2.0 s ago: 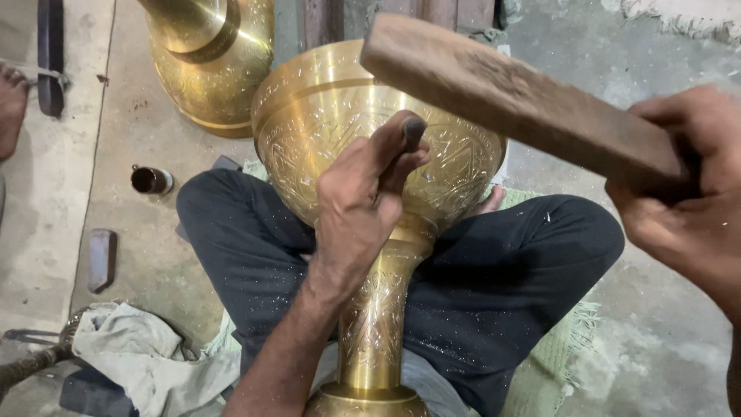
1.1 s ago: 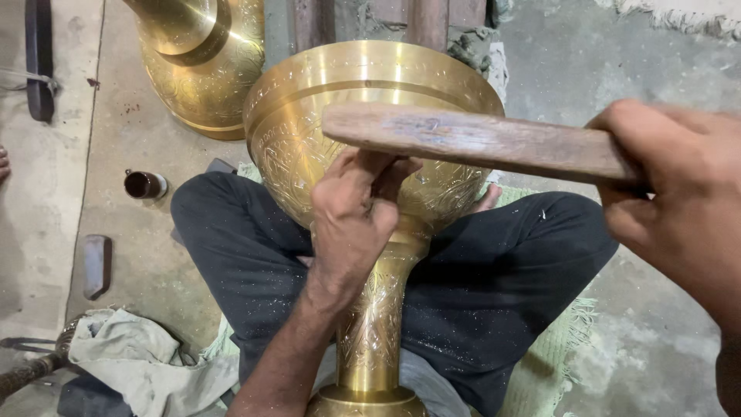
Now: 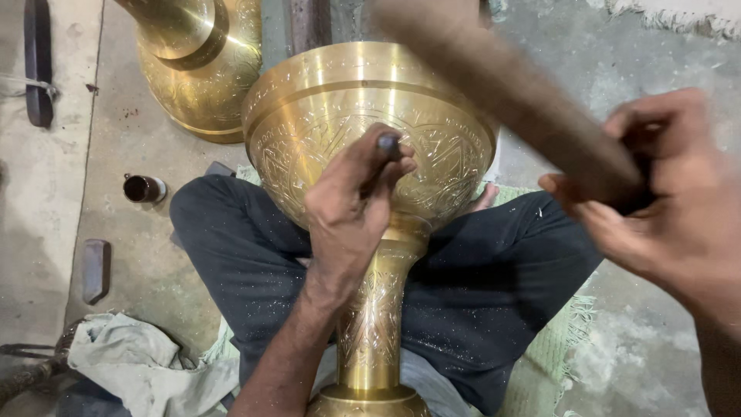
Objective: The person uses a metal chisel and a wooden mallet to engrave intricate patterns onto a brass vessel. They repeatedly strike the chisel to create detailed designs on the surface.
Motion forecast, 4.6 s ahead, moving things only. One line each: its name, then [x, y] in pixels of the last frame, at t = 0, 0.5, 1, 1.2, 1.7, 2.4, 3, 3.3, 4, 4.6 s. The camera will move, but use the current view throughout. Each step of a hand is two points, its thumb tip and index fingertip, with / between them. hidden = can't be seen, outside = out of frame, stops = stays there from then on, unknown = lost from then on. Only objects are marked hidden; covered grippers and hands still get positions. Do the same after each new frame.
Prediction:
wooden mallet: [509, 98] [544, 82] [436, 148] [428, 150] [419, 132] [426, 177] [491, 84] [435, 153] [405, 163] [424, 165]
metal chisel: [384, 151] [389, 144] [373, 189] [372, 189] hidden hidden [383, 155] hidden hidden hidden
left hand: [400, 158]/[395, 131] [401, 156]/[399, 125] [403, 167]/[396, 153] [399, 170]/[395, 160] [393, 179]/[391, 172] [390, 178]/[384, 178] [398, 162]/[396, 134] [391, 170]/[388, 161] [384, 184]/[384, 186] [385, 181]/[382, 187]
right hand: [568, 172]/[609, 106] [572, 184]/[581, 153] [577, 172]/[569, 143] [573, 179]/[567, 148] [570, 181]/[564, 157] [553, 166]/[569, 166] [565, 189]/[574, 149] [569, 191]/[563, 147] [559, 194]/[562, 169] [556, 204]/[569, 179]

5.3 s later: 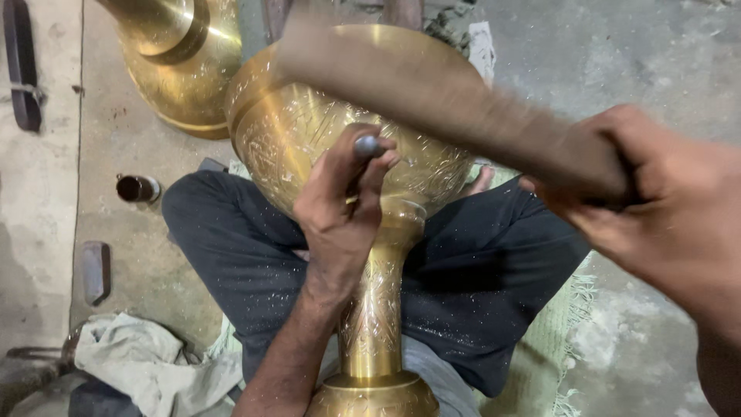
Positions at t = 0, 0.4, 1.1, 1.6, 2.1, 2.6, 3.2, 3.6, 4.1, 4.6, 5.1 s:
wooden mallet: [457, 114] [490, 78] [417, 153] [392, 159] [412, 158] [457, 99] [423, 140] [423, 154] [398, 183] [671, 173] [633, 189]
metal chisel: [364, 153] [364, 148] hidden hidden hidden [366, 156] hidden hidden hidden [348, 87] [455, 128]
left hand: [382, 158]/[373, 141] [375, 156]/[369, 126] [373, 166]/[369, 165] [370, 173]/[369, 186] [375, 173]/[373, 171] [385, 159]/[376, 138] [381, 160]/[374, 164] [381, 167]/[371, 173] [373, 184]/[370, 180] [366, 106]/[369, 57] [446, 141]/[472, 112]
right hand: [549, 191]/[566, 145] [561, 169]/[576, 127] [543, 179]/[543, 138] [537, 191]/[535, 146] [549, 197]/[551, 162] [570, 183]/[580, 154] [561, 179]/[563, 146] [563, 188]/[566, 159] [539, 194]/[550, 170] [559, 219]/[579, 220] [545, 255]/[558, 239]

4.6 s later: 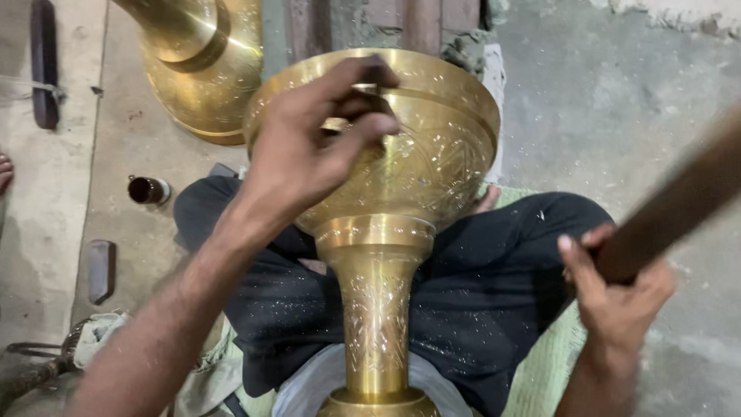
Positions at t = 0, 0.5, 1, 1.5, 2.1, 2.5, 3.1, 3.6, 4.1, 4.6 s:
wooden mallet: [677, 203] [639, 216] [623, 198] [608, 196] [555, 197] [558, 198] [566, 201] [556, 186] [524, 187] [642, 183]
metal chisel: [365, 107] [466, 149] [469, 174] [470, 180] [470, 175] [467, 179] [463, 183] [465, 163] [474, 169] [473, 174]
left hand: [381, 125]/[386, 79] [457, 161]/[483, 135] [455, 180]/[484, 162] [456, 187]/[489, 171] [455, 182]/[481, 164] [450, 192]/[477, 170] [450, 194]/[471, 175] [451, 172]/[482, 146] [459, 174]/[480, 157] [452, 181]/[479, 164]
right hand: [564, 242]/[585, 244] [549, 277]/[563, 261] [549, 270]/[568, 252] [550, 270]/[565, 259] [529, 263]/[539, 250] [525, 263]/[537, 256] [537, 261]/[548, 258] [517, 259]/[527, 248] [526, 255]/[533, 240] [533, 241]/[546, 236]

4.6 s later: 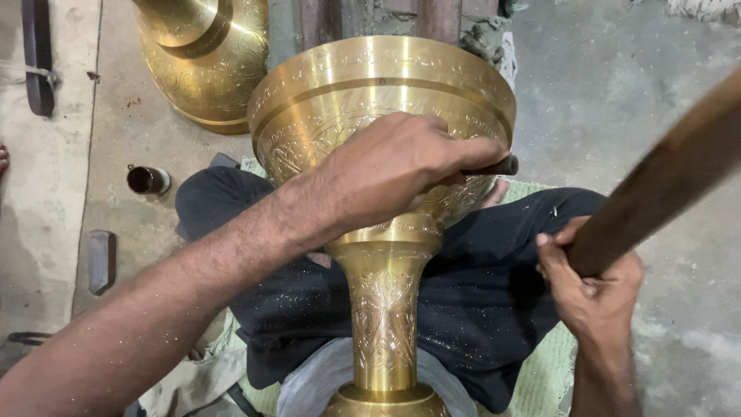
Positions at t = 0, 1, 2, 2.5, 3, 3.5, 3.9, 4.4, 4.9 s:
wooden mallet: [662, 180] [663, 204] [517, 191] [655, 161] [597, 181] [616, 185] [641, 186] [578, 211] [539, 172]
metal chisel: [486, 168] [480, 172] [489, 161] [492, 160] [486, 167] [484, 171] [481, 175] [481, 182] [492, 156]
left hand: [465, 175]/[493, 157] [461, 190]/[484, 165] [479, 169]/[501, 152] [469, 169]/[497, 147] [465, 171]/[501, 148] [462, 179]/[492, 157] [462, 183]/[492, 159] [457, 183]/[489, 163] [471, 151]/[503, 137]
right hand: [545, 237]/[559, 232] [545, 243]/[556, 245] [519, 253]/[529, 226] [549, 231]/[555, 227] [555, 230]/[566, 222] [544, 233]/[555, 230] [549, 232]/[561, 233] [556, 238]/[566, 236] [540, 243]/[549, 224]

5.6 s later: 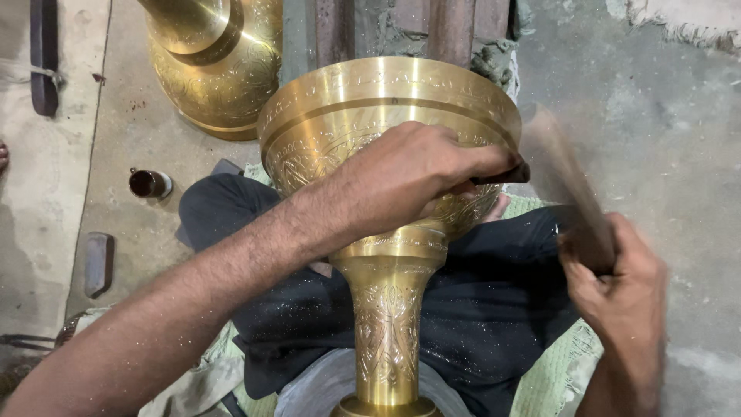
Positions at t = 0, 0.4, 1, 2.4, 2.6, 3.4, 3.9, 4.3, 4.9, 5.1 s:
wooden mallet: [572, 191] [559, 194] [559, 202] [529, 191] [672, 183] [641, 203] [564, 203] [600, 185] [575, 194] [568, 192]
left hand: [482, 188]/[511, 163] [478, 193]/[506, 167] [469, 197]/[500, 172] [475, 174]/[509, 160] [475, 183]/[505, 161] [468, 188]/[498, 164] [468, 196]/[499, 170] [474, 182]/[505, 161] stops
right hand: [563, 238]/[573, 238] [566, 246]/[577, 237] [562, 250]/[573, 246] [553, 254]/[562, 233] [563, 236]/[575, 234] [566, 247]/[580, 244] [557, 251]/[569, 248] [550, 243]/[563, 234] [562, 240]/[573, 236] [569, 244]/[581, 241]

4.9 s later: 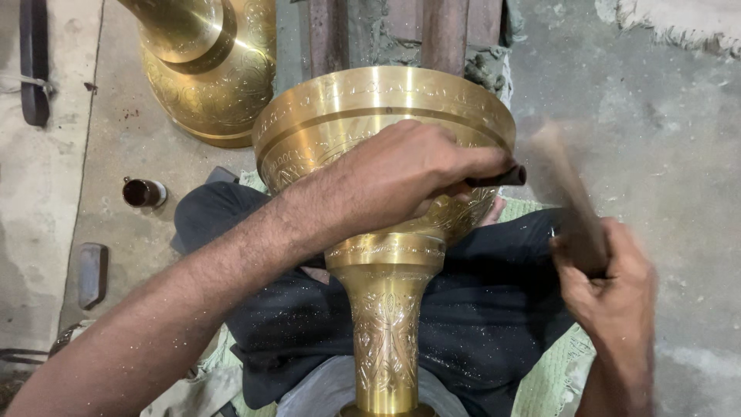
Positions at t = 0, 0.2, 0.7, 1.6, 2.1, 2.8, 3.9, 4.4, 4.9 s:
wooden mallet: [570, 197] [563, 195] [578, 196] [668, 99] outside [668, 202] [500, 315] [704, 300] [671, 142]
metal chisel: [494, 178] [494, 181] [484, 180] [310, 157] [326, 180] [237, 164] [239, 92] [264, 131] [387, 156]
left hand: [472, 185]/[502, 165] [474, 187]/[505, 164] [469, 177]/[505, 172] [333, 170]/[305, 133] [348, 173]/[331, 153] [240, 117]/[246, 126] [265, 56]/[254, 63] [279, 143]/[272, 107] [406, 165]/[401, 132]
right hand: [558, 243]/[568, 239] [565, 247]/[577, 243] [568, 251]/[587, 246] [630, 254]/[667, 190] [686, 134]/[727, 101] [549, 322]/[577, 293] [442, 343]/[451, 325] [564, 261]/[585, 267] [608, 246]/[631, 213]

